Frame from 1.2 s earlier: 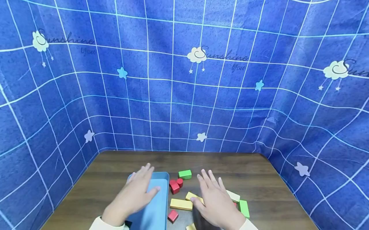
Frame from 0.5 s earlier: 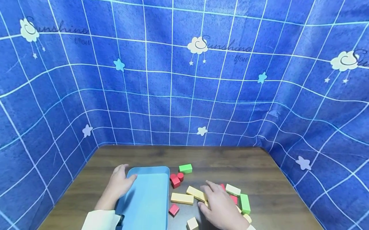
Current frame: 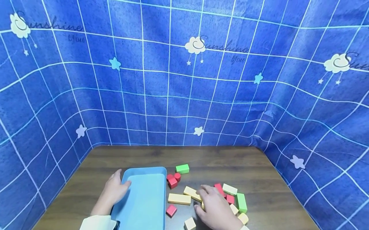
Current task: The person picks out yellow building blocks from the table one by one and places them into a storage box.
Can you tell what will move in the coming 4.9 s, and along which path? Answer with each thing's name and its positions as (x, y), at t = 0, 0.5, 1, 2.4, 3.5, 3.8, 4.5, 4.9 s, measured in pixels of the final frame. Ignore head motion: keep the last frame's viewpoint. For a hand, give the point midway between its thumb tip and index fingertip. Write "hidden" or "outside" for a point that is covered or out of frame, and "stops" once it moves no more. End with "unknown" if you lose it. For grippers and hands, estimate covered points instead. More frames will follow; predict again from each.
right hand: (193, 198) (189, 197) (187, 197) (181, 202) (183, 200) (183, 198) (180, 198) (178, 197)

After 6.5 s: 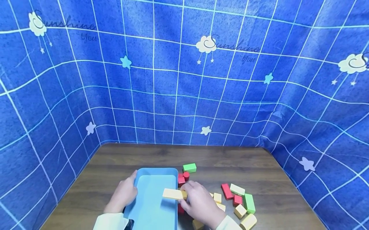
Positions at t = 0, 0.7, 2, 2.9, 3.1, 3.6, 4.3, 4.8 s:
long yellow block: (174, 194) (169, 197) (162, 206) (161, 209) stops
right hand: (176, 196) (171, 198) (165, 207) (165, 213) stops

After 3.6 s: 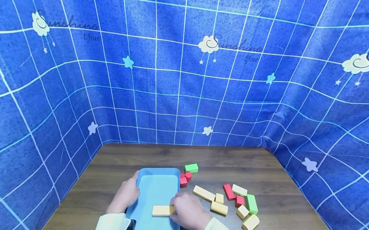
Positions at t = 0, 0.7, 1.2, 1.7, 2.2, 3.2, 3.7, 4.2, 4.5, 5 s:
right hand: (168, 214) (168, 215) (168, 214) (168, 213) (169, 205) (175, 202) (179, 201) (185, 199) (186, 197) (189, 197)

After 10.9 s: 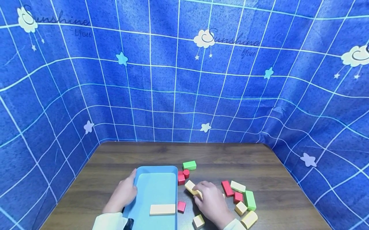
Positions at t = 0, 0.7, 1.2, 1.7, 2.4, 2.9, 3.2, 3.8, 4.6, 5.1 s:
long yellow block: (193, 189) (190, 190) (187, 190) (186, 190) (184, 190) (181, 191) (180, 190) (176, 191) (172, 192) (169, 193)
right hand: (190, 193) (187, 194) (185, 194) (184, 194) (182, 194) (178, 195) (177, 195) (174, 195) (170, 196) (168, 197)

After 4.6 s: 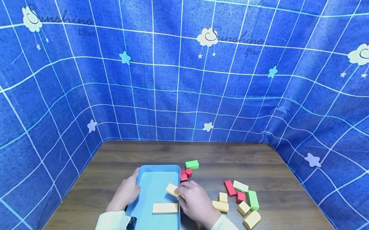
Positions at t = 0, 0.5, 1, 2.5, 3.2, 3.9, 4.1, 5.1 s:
long yellow block: (175, 191) (171, 192) (169, 192) (164, 196) (163, 197) stops
right hand: (173, 195) (170, 196) (169, 196) (164, 199) (163, 201) stops

